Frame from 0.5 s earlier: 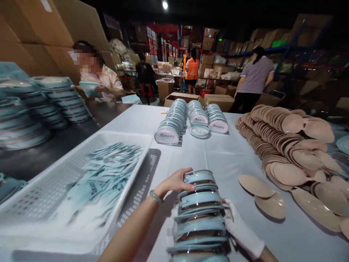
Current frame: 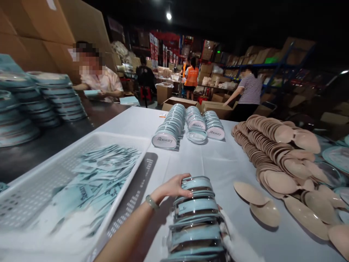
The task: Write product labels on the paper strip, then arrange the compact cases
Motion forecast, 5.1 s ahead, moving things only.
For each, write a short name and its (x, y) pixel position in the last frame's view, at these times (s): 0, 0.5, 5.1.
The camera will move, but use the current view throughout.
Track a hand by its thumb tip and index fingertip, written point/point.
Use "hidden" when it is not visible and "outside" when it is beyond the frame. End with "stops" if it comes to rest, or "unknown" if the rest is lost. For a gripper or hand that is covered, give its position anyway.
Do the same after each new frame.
stack of clear teal-rimmed cases: (196, 221) (196, 238) outside
stack of clear teal-rimmed cases: (168, 133) (168, 133) (158, 129)

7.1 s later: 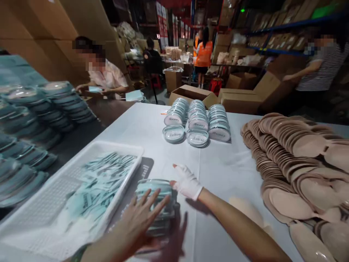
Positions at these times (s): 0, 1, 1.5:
stack of clear teal-rimmed cases: (198, 117) (196, 118) (197, 142)
stack of clear teal-rimmed cases: (219, 123) (221, 124) (224, 148)
single clear oval case: (197, 138) (197, 138) (193, 158)
left hand: (149, 243)/(168, 195) (203, 106)/(198, 100) (207, 125)/(205, 118)
right hand: (171, 182)/(172, 166) (213, 110)/(220, 106) (216, 129)/(220, 124)

